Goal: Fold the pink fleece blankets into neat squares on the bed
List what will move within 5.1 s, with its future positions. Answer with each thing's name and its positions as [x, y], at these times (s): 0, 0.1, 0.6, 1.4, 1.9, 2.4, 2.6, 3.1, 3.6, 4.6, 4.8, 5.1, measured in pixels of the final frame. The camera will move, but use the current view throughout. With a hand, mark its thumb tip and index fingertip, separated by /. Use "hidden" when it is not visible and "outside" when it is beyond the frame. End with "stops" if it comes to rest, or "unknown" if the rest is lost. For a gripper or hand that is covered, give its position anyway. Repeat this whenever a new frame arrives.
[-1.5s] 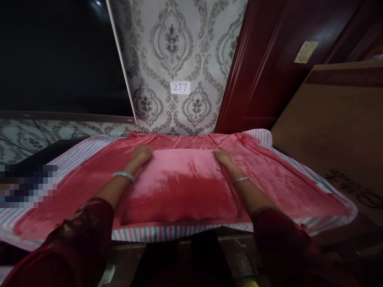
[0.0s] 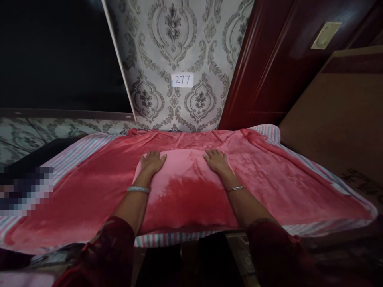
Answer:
left hand: [165, 155]/[159, 152] [165, 155]/[159, 152] [160, 154]/[158, 153] [198, 161]/[194, 152] [160, 155]/[156, 154] [159, 155]/[156, 154] [159, 155]/[156, 153] [180, 155]/[176, 146] [201, 182]/[201, 169] [157, 165]/[153, 156] stops
right hand: [204, 155]/[205, 152] [207, 155]/[207, 152] [207, 154]/[207, 151] [207, 155]/[207, 151] [207, 154]/[207, 151] [212, 152]/[211, 148] [212, 161]/[211, 154] [212, 162]/[211, 155] [211, 163]/[211, 156] [199, 160]/[200, 152] [202, 161]/[202, 153] [203, 160]/[202, 153]

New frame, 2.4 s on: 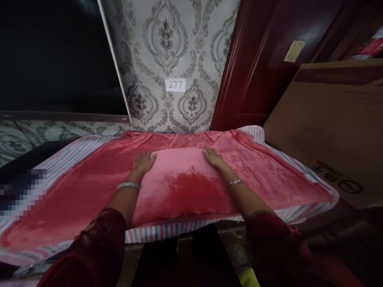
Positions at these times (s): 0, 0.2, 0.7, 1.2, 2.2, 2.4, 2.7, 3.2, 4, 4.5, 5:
folded pink fleece blanket: [181, 179] [181, 179] [181, 179] [181, 179] [181, 179] [181, 179] [181, 179] [181, 179] [177, 180] [177, 179] [183, 112]
left hand: [155, 154]/[151, 154] [155, 154]/[151, 153] [174, 153]/[170, 146] [195, 177]/[195, 166] [153, 164]/[148, 155] [154, 164]/[149, 155] [153, 164]/[149, 155] [153, 164]/[148, 155] [147, 161]/[138, 154] unknown
right hand: [204, 150]/[203, 147] [205, 158]/[203, 153] [204, 160]/[203, 154] [203, 160]/[203, 154] [193, 158]/[193, 151] [195, 159]/[195, 152] [196, 158]/[195, 151] [203, 155]/[206, 151] [208, 155]/[215, 150] [209, 151]/[208, 152] [238, 112]/[242, 103]

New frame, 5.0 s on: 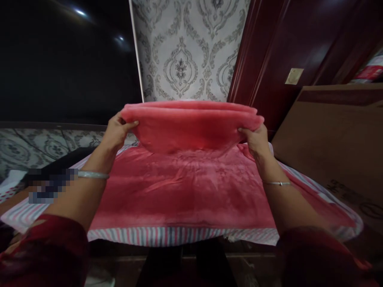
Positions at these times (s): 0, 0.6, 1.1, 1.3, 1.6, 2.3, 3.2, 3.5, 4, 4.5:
folded pink fleece blanket: [191, 128] [186, 182] stops
left hand: [141, 119]/[137, 113] [137, 195]/[133, 200] [142, 196]/[129, 207] [142, 196]/[130, 205] unknown
right hand: [239, 128]/[242, 121] [238, 201]/[234, 200] [231, 200]/[237, 208] [232, 200]/[236, 207] [211, 164]/[210, 156] [201, 166]/[202, 162] [201, 165]/[202, 161] [189, 178]/[187, 169] [186, 184]/[181, 176] [171, 172]/[169, 164]

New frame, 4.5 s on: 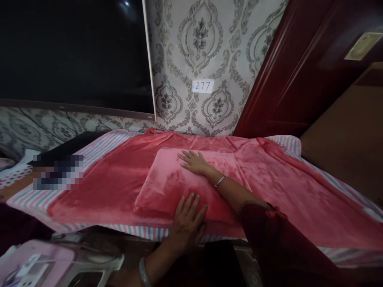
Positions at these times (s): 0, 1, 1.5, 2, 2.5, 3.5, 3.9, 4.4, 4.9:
left hand: [203, 223]/[207, 206] [181, 219]/[183, 200] [180, 221]/[180, 203] [179, 219]/[180, 202] [178, 211]/[183, 195] [213, 157]/[213, 152] [214, 157]/[214, 150] [235, 177]/[240, 170] [230, 156]/[229, 154]
right hand: [181, 165]/[178, 155] [165, 180]/[157, 170] [159, 162]/[156, 155] [160, 158]/[159, 149] [204, 202]/[197, 188] [203, 206]/[199, 186] [208, 200]/[204, 183] [216, 200]/[215, 183] [217, 200]/[216, 182]

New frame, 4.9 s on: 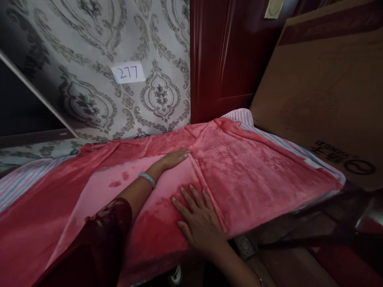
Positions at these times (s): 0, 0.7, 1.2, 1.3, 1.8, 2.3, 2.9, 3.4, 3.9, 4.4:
left hand: [187, 155]/[189, 151] [195, 200]/[205, 188] [181, 181]/[185, 166] [174, 173]/[173, 160] [157, 261]/[160, 227] [152, 271]/[154, 243] [150, 278]/[153, 251] [141, 273]/[141, 253] outside/[112, 265] [116, 286]/[113, 264]
right hand: [178, 222]/[172, 199] [194, 235]/[186, 218] [195, 238]/[187, 219] [195, 239]/[187, 219] [171, 234]/[161, 213] [160, 247]/[149, 226] [157, 193]/[152, 178] [126, 230]/[112, 216] [90, 256]/[72, 245] [95, 196]/[93, 184]

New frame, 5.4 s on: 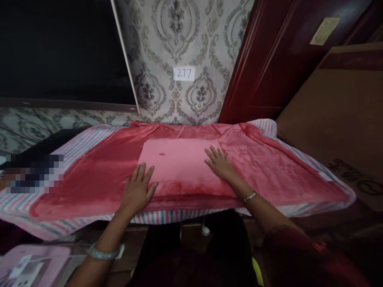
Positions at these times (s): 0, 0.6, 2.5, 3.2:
folded pink fleece blanket: [183, 165] [183, 165] [196, 179] [194, 179]
left hand: [155, 180]/[152, 167] [163, 187]/[163, 170] [164, 200]/[154, 179] [162, 204]/[147, 187]
right hand: [205, 159]/[205, 150] [207, 173]/[202, 161] unknown

